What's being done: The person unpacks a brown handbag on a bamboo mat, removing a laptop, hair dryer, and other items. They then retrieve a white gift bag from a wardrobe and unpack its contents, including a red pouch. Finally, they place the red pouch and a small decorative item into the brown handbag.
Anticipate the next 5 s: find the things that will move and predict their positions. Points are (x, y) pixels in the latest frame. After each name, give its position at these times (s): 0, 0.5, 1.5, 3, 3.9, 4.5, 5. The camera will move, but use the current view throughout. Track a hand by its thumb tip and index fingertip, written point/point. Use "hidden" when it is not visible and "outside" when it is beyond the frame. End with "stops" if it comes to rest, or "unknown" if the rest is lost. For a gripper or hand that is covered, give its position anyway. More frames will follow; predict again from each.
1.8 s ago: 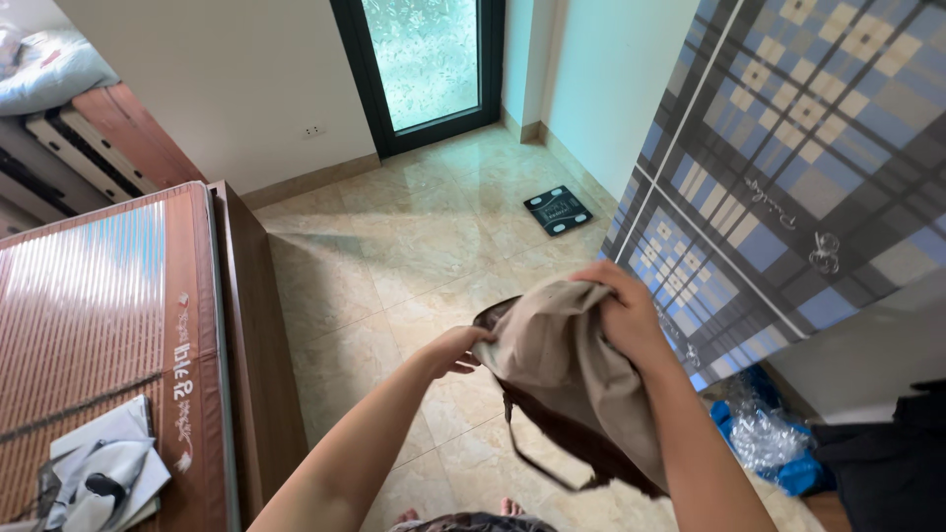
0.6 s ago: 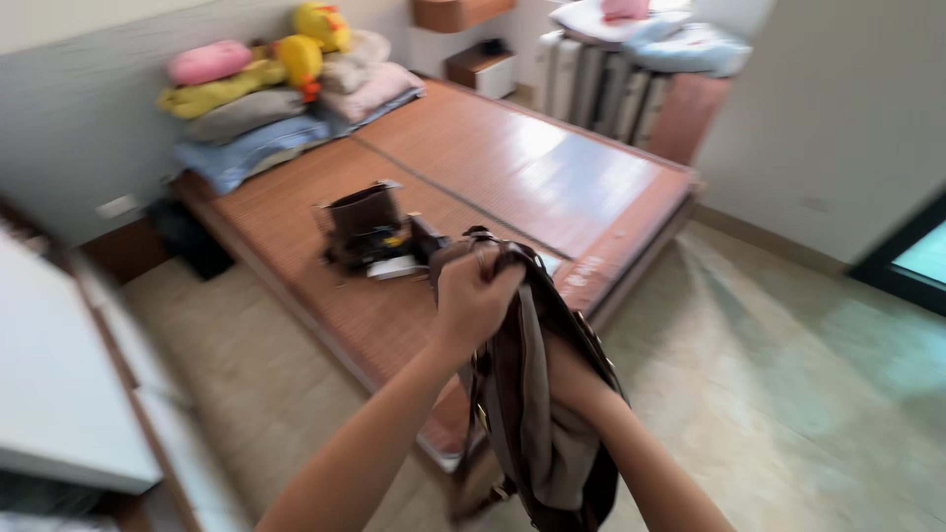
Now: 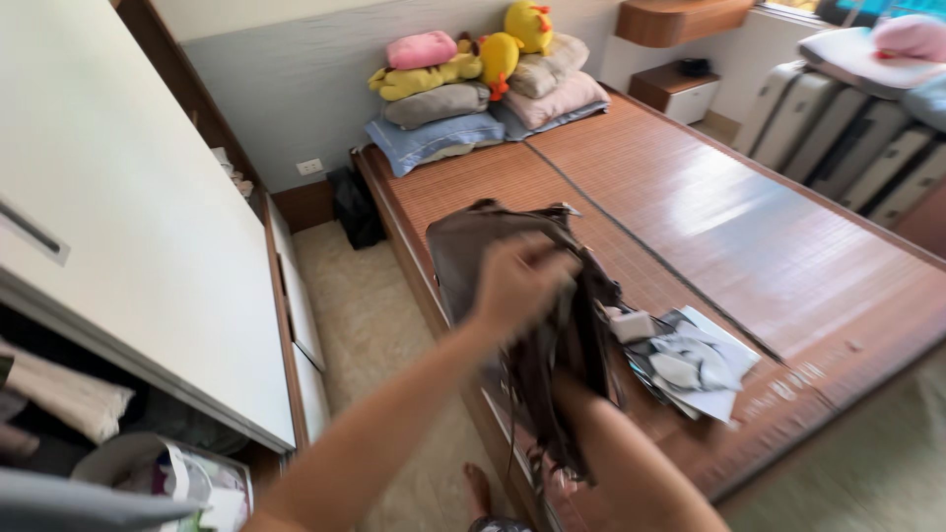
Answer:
large brown leather handbag: (520, 318) (416, 221) (467, 194) hidden hidden hidden hidden
white sliding wardrobe door: (126, 236) (126, 236) (126, 236) outside outside stops
left hand: (569, 262)/(566, 264) (421, 157)/(423, 167) (306, 107)/(301, 102) (132, 1)/outside outside (169, 64)/(164, 48) (152, 78)/(135, 63)
right hand: (510, 365)/(509, 350) (433, 223)/(444, 206) (442, 162)/(440, 149) outside/(118, 9) outside outside outside

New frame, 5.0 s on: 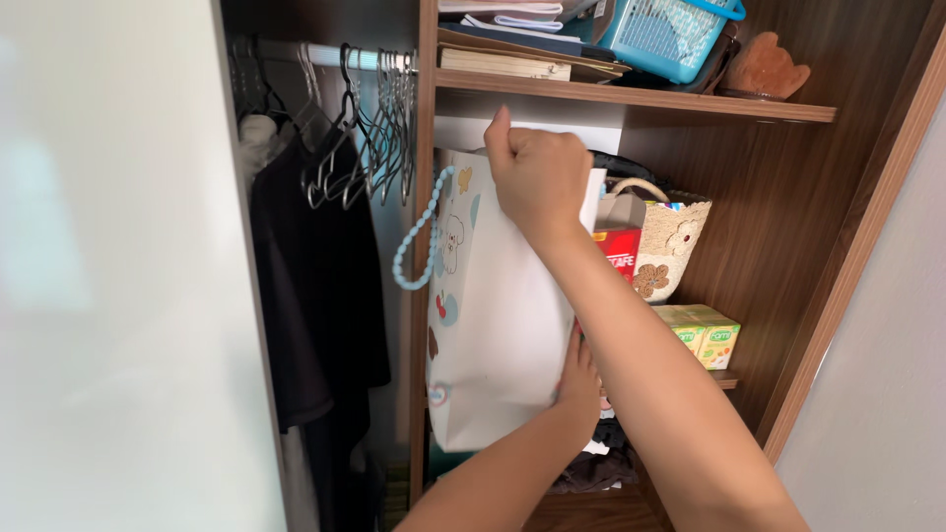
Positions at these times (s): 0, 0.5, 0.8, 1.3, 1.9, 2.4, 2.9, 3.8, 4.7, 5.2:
white patterned gift bag: (503, 303) (515, 278) (509, 288) (514, 296) (463, 364) hidden hidden hidden hidden hidden
black plastic mailer bundle: hidden hidden (568, 150) (612, 210) outside hidden hidden hidden hidden hidden
small purple toy: hidden hidden (457, 137) (489, 159) outside hidden hidden hidden hidden hidden
left hand: (588, 397)/(599, 363) (637, 413)/(648, 393) (519, 325)/(527, 290) (456, 144)/(447, 154) (374, 190)/(343, 237) unknown
right hand: (497, 110)/(510, 171) (564, 106)/(575, 167) (584, 148)/(603, 201) (701, 229)/(690, 279) (651, 199)/(636, 237) outside unknown

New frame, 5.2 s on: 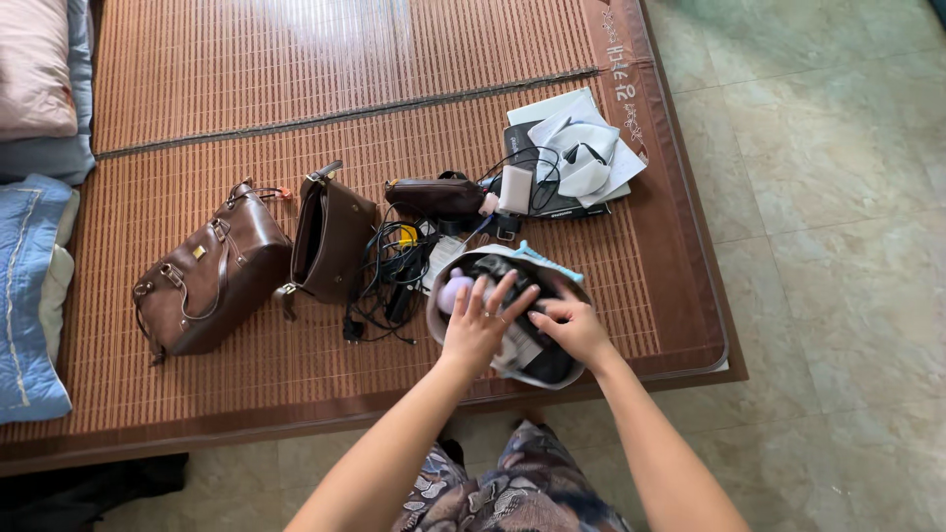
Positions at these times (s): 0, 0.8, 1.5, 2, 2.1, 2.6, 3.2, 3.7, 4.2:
white patterned gift bag: (510, 315) (510, 315) (510, 315) (510, 315) (510, 315) (510, 315) (510, 315) (553, 272) (539, 262)
black plastic mailer bundle: (525, 325) (534, 315) (527, 321) (541, 322) (545, 317) (545, 294) (563, 267) (617, 253) (648, 251)
small purple toy: (454, 293) (454, 293) (454, 293) (454, 293) (454, 293) (454, 293) (486, 283) (508, 276) (484, 282)
left hand: (497, 341)/(532, 288) (513, 339)/(552, 284) (505, 335)/(523, 309) (520, 315)/(541, 293) (520, 313)/(541, 292) (524, 309)/(545, 278) (529, 315)/(514, 299) (520, 304)/(517, 292) (546, 309)/(546, 293)
right hand: (536, 322)/(545, 332) (570, 304)/(551, 316) (546, 299)/(548, 277) (560, 301)/(554, 294) (569, 296)/(565, 285) (570, 306)/(558, 257) (603, 281)/(586, 243) (654, 238)/(630, 215) (694, 243)/(666, 213)

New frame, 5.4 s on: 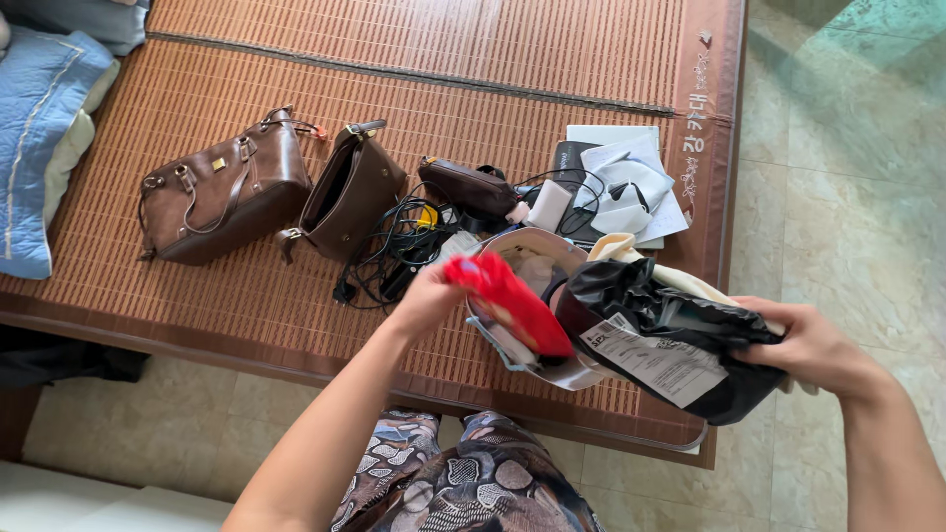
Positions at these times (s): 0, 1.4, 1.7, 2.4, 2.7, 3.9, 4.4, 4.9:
white patterned gift bag: (540, 307) (540, 307) (534, 316) (537, 315) (521, 301) (618, 326) (612, 340) (612, 340)
black plastic mailer bundle: (668, 340) (561, 319) (537, 319) (540, 315) (528, 297) (682, 327) (667, 348) (667, 348)
red drawstring pouch: (510, 300) (423, 337) (437, 377) (439, 374) (445, 371) (403, 302) (309, 288) (314, 261)
tangled black cables with appliance: (399, 248) (399, 248) (399, 248) (399, 248) (399, 248) (399, 248) (399, 248) (419, 249)
left hand: (472, 281)/(483, 270) (423, 258)/(442, 256) (494, 351)/(486, 309) (477, 343)/(467, 315) (478, 334)/(462, 329) (360, 248)/(378, 282) (288, 248)/(293, 260) (312, 228)/(318, 246)
right hand: (732, 352)/(716, 309) (626, 284)/(610, 278) (595, 300)/(592, 282) (594, 357)/(583, 354) (582, 330)/(572, 334) (761, 326)/(744, 321) (475, 307)/(464, 286) (381, 299)/(379, 312)

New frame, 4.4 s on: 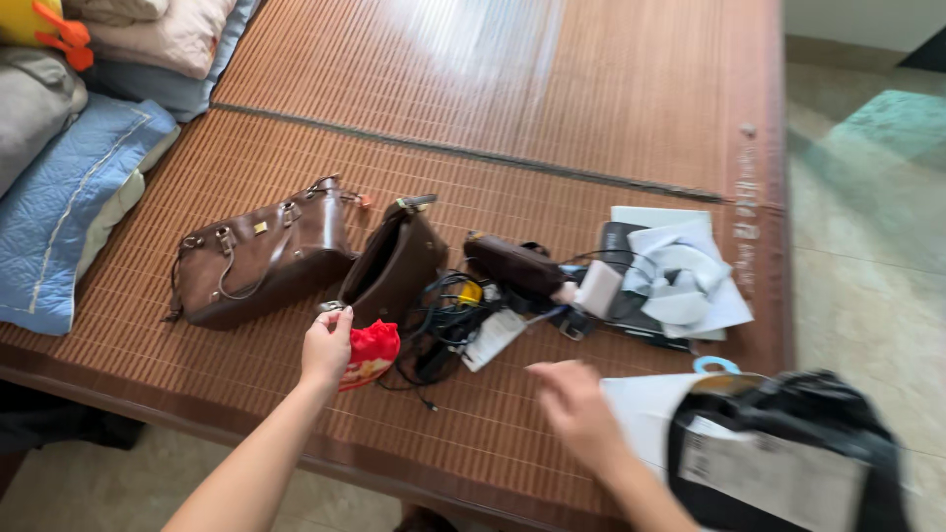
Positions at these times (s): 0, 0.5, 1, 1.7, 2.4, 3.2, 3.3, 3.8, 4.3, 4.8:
white patterned gift bag: (687, 436) (687, 436) (687, 436) (687, 436) (669, 438) (747, 396) (756, 395) (749, 384) stops
black plastic mailer bundle: (783, 458) (783, 458) (783, 458) (783, 458) (737, 448) (808, 402) (820, 393) (867, 408) (867, 408) hidden
red drawstring pouch: (368, 355) (368, 328) (346, 289) (364, 302) (597, 422) (684, 354) (687, 367) (608, 377) (493, 382) (458, 368)
small brown shoulder bag: (393, 266) (403, 250) (364, 229) (380, 241) stops
tangled black cables with appliance: (443, 325) (463, 314) (482, 243) stops
left hand: (350, 310)/(350, 321) (366, 288)/(368, 306) (316, 260)/(319, 262) (350, 273)/(334, 271) (652, 376)/(643, 381) (746, 328)/(725, 326) (758, 322)/(739, 320) (607, 309)/(619, 331) (488, 369)/(485, 353) (454, 373)/(457, 368)
right hand: (555, 394)/(543, 370) (422, 367)/(416, 380) (459, 289)/(464, 290) (552, 438)/(554, 431) (830, 503)/(801, 481) (908, 495)/(883, 489) (896, 501)/(884, 489) (768, 469)/(788, 460) (521, 381)/(517, 365) (473, 389)/(473, 374)

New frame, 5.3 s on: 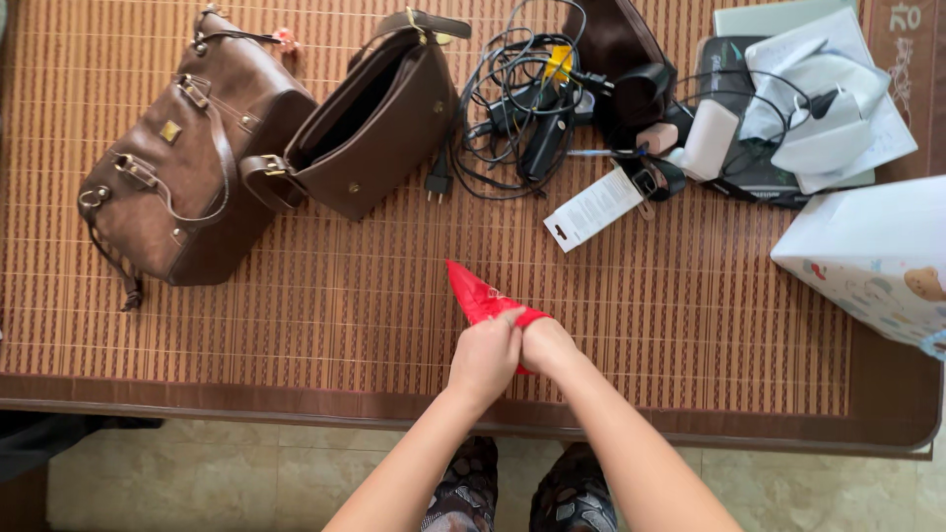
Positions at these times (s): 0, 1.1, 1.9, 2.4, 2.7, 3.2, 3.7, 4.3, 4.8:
red drawstring pouch: (491, 307) (579, 282) (558, 275) (526, 263) (540, 260) (530, 247) (502, 279) (494, 287) (510, 277)
small white sachet: hidden hidden (647, 305) (645, 282) stops
left hand: (520, 325)/(524, 312) (530, 268)/(540, 267) (530, 218)/(530, 228) (496, 237)/(495, 234) (506, 241)/(519, 236) (476, 218)/(490, 214) (450, 240)/(474, 234) (488, 243)/(511, 246) (467, 251)/(489, 256)
right hand: (510, 334)/(507, 327) (600, 290)/(590, 275) (633, 312)/(619, 306) (663, 305)/(687, 289) (586, 297)/(579, 283) (564, 301)/(554, 296) (569, 266)/(542, 252) (525, 306)/(557, 249) (547, 287)/(538, 273)

